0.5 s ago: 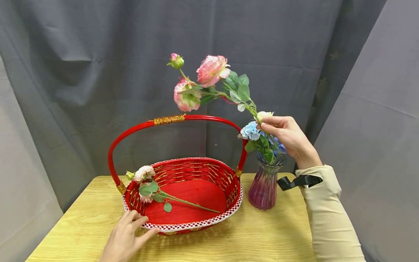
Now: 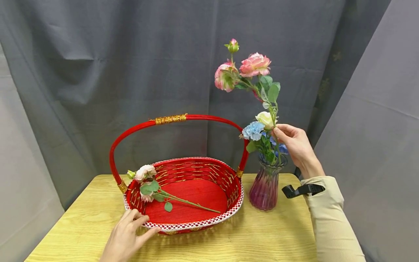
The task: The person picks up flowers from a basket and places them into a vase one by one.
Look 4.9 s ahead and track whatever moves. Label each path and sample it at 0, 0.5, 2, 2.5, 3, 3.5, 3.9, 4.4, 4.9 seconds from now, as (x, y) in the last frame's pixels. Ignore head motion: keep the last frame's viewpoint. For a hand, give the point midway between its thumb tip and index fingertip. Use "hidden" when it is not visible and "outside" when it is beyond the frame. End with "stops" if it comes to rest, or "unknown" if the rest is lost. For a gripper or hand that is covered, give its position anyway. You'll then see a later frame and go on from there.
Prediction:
large pink peony sprig: (252, 76) (256, 93) (267, 103) stops
right hand: (275, 130) (280, 138) (281, 152) (270, 155) (254, 160) (234, 166) (218, 168) (206, 169) (194, 175)

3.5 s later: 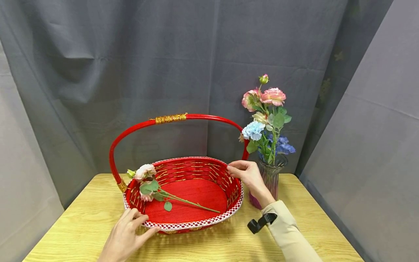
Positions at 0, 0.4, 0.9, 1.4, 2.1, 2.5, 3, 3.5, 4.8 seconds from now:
small pale pink rose sprig: (147, 184) (147, 184) (147, 184) (147, 184) (147, 184) (147, 184) (147, 184) (147, 184) (152, 168)
right hand: (233, 166) (218, 167) (206, 169) (194, 174) (185, 185) (185, 191) (185, 195) (186, 198) (190, 183)

